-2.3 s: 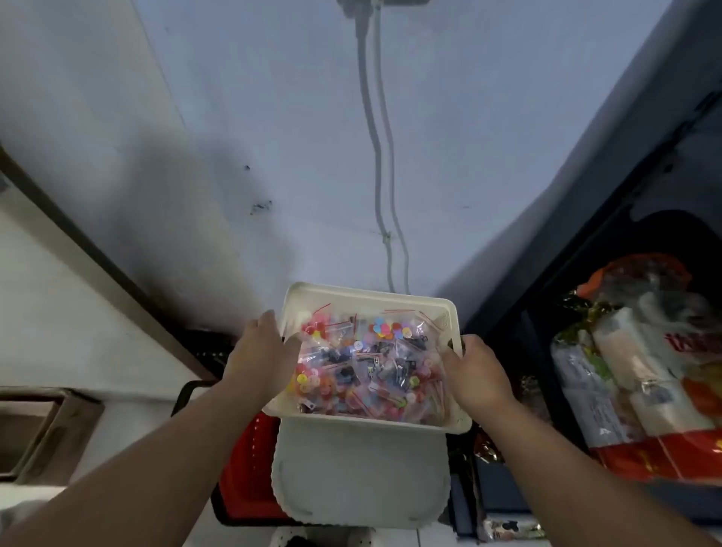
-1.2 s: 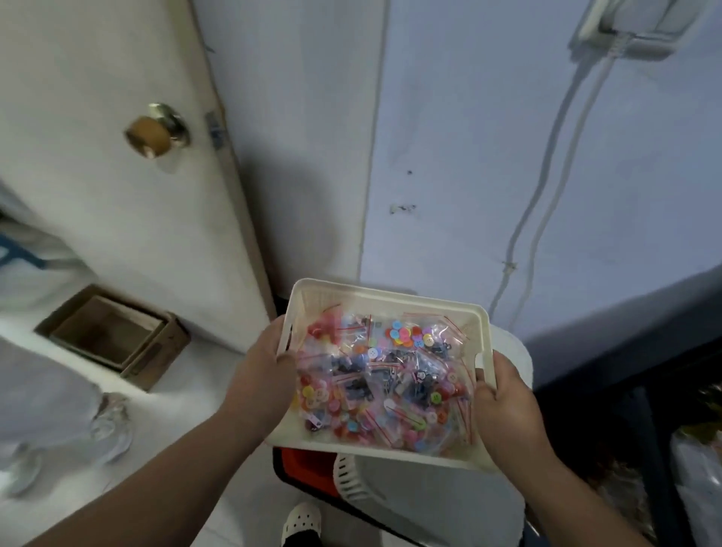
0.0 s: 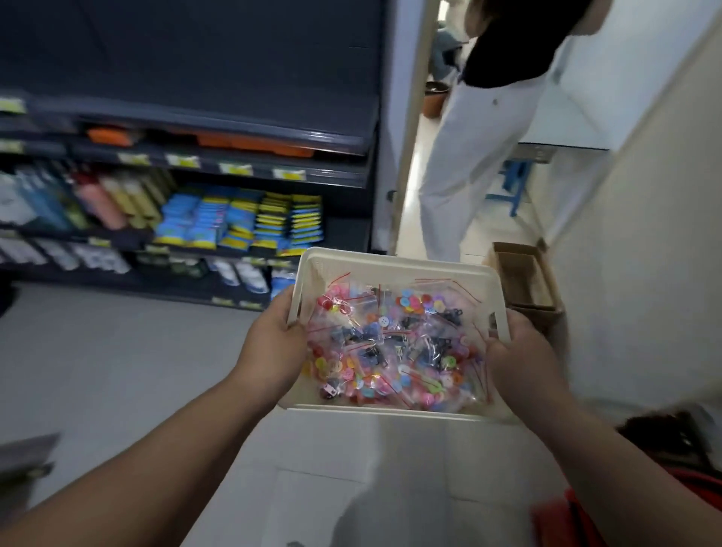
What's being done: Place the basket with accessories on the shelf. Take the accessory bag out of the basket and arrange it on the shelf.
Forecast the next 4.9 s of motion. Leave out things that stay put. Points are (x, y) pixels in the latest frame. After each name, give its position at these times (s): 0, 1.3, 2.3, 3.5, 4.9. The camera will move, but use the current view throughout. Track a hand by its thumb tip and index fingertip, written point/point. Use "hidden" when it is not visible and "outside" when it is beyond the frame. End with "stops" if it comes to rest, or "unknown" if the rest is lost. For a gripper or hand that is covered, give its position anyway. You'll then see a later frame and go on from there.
cream plastic basket of accessories: (397, 336) (16, 130) outside outside outside
left hand: (302, 319)/(323, 285) outside outside outside outside
right hand: (491, 337)/(484, 313) (73, 95)/(69, 95) outside outside outside

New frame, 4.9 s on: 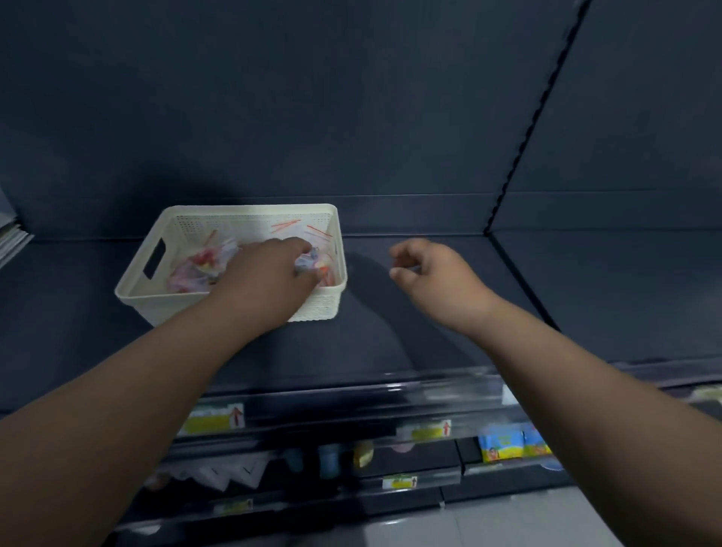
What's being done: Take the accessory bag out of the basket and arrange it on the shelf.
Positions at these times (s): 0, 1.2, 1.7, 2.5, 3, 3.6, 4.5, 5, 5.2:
cream plastic basket of accessories: (237, 264) (237, 264) (237, 264) (237, 264) (237, 264) (237, 264) (239, 268) (355, 271) (399, 269)
small zip bag of silver and dark clips: hidden hidden hidden (335, 212) (520, 257) (554, 269) (424, 245) (497, 230) (545, 227)
small zip bag of pink, blue and dark clips: hidden hidden hidden (371, 211) (540, 273) (583, 297) (446, 269) (510, 254) (558, 252)
left hand: (322, 263)/(312, 246) (292, 287)/(279, 262) (251, 261)/(258, 264) (318, 213)/(328, 203) (490, 252)/(507, 233) (520, 293)/(520, 292) (321, 293)/(325, 292) (451, 301)/(453, 306) (499, 300)/(505, 298)
right hand: (390, 267)/(388, 252) (294, 243)/(287, 229) (282, 267)/(277, 257) (378, 230)/(367, 214) (497, 275)/(507, 262) (524, 286)/(542, 280) (411, 259)/(430, 253) (476, 251)/(494, 245) (520, 247)/(538, 242)

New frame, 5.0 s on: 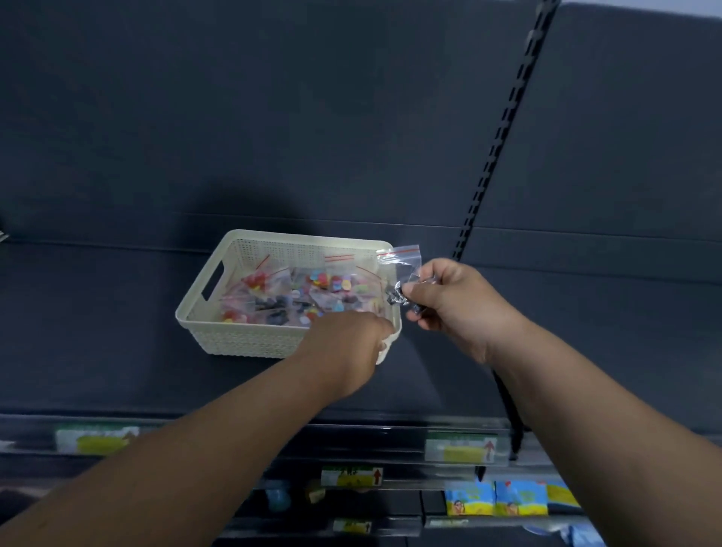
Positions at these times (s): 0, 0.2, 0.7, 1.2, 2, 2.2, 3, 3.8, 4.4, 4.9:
cream plastic basket of accessories: (293, 297) (343, 299) (374, 300) stops
small zip bag of silver and dark clips: (400, 271) (444, 272) (397, 267) (152, 239) (136, 254) (138, 264) (130, 263) stops
small zip bag of pink, blue and dark clips: (413, 298) (457, 301) (416, 291) (172, 271) (159, 270) stops
left hand: (376, 340)/(377, 346) (429, 344)/(439, 342) (387, 290)/(376, 266) (129, 255)/(119, 253) (115, 254)/(112, 252) (122, 259)/(117, 261) (102, 272)/(137, 262) (253, 255)/(269, 215) (348, 308)/(356, 297) (353, 297)/(356, 296)
right hand: (401, 289)/(415, 285) (449, 289)/(464, 286) (400, 284)/(414, 278) (132, 253)/(138, 249) (140, 264)/(143, 249) (144, 272)/(150, 253) (180, 281)/(149, 265) (326, 278)/(336, 243) (394, 310)/(388, 283) (394, 308)/(393, 303)

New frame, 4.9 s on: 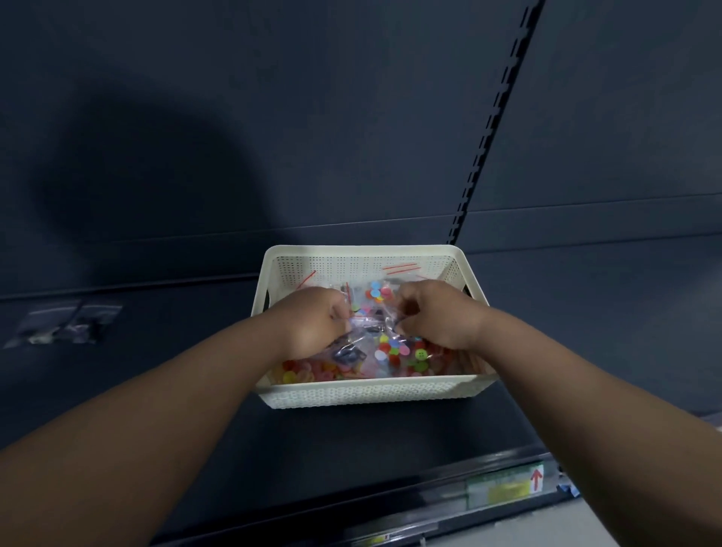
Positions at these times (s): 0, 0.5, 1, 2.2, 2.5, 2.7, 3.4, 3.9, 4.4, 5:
small zip bag of dark bluish clips: hidden (346, 322) (339, 308) (62, 307) (47, 288) (17, 304) (15, 316) outside outside outside
small zip bag of black and white clips: (395, 310) (401, 290) (385, 283) (122, 281) (119, 287) (141, 305) (133, 313) (135, 308) (136, 312) (137, 318)
left hand: (350, 322)/(352, 317) (337, 338)/(355, 319) (361, 277)/(335, 291) (27, 267)/(52, 276) (29, 300)/(36, 291) outside outside outside/(10, 322) (23, 314)/(46, 279) (300, 292)/(312, 269)
right hand: (400, 326)/(400, 323) (398, 307)/(401, 299) (392, 307)/(381, 287) (54, 297)/(66, 273) (72, 281)/(69, 280) (115, 298)/(97, 305) (104, 324)/(112, 299) (78, 352)/(91, 311) (74, 318)/(89, 281) (370, 305)/(364, 291)

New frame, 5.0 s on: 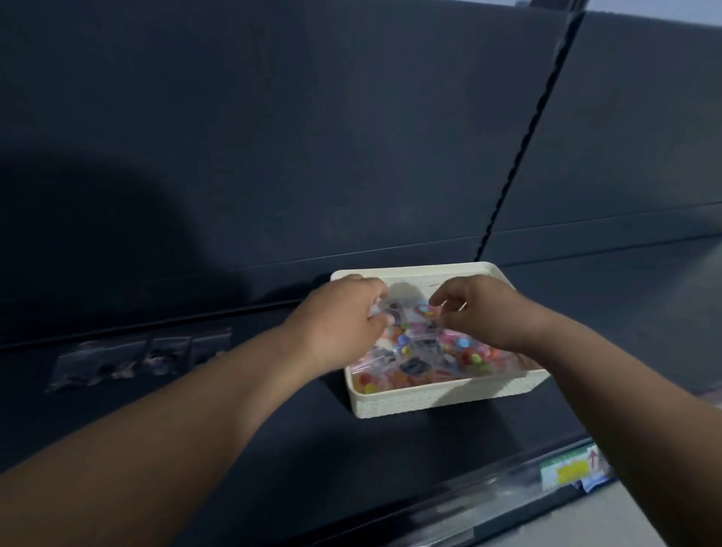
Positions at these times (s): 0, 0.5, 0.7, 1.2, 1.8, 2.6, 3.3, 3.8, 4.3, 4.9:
small zip bag of dark clips: hidden hidden (381, 342) (355, 289) (354, 274) (219, 334) (137, 378) (135, 404) stops
small zip bag of yellow and dark clips: hidden hidden (426, 337) (449, 293) (420, 287) (202, 326) (124, 382) (108, 413) (92, 429) (96, 423)
left hand: (389, 310)/(389, 290) (417, 363)/(406, 359) (415, 356)/(413, 343) (388, 298)/(404, 294) (387, 288)/(376, 280) (167, 303)/(173, 309) (42, 405)/(37, 398) (34, 431)/(59, 395) (44, 438)/(58, 415) (28, 429)/(57, 394)
right hand: (440, 318)/(429, 306) (438, 345)/(415, 338) (432, 358)/(421, 338) (445, 290)/(436, 283) (417, 290)/(417, 271) (170, 315)/(178, 312) (126, 364)/(107, 365) (120, 402)/(114, 394) (94, 424)/(94, 403) (101, 422)/(107, 385)

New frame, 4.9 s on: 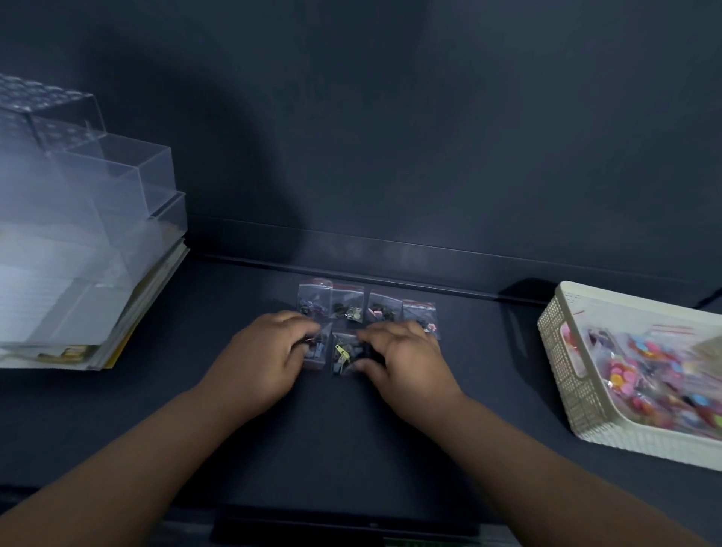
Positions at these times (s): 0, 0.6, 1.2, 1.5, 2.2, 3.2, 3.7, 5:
small zip bag of dark clips: (317, 345) (317, 352) (322, 340) (325, 339) (285, 335) (285, 335) (285, 335) hidden
left hand: (306, 342)/(321, 319) (273, 361)/(319, 335) (288, 368)/(320, 337) (303, 364)/(328, 329) (612, 345)/(612, 288) (623, 345)/(605, 352) (604, 348)/(609, 342) (634, 367)/(634, 350)
right hand: (354, 356)/(352, 324) (366, 366)/(343, 341) (368, 370)/(349, 350) (377, 367)/(349, 343) (649, 356)/(634, 313) (689, 376)/(661, 359) (696, 365)/(697, 366) (666, 365)/(642, 343)

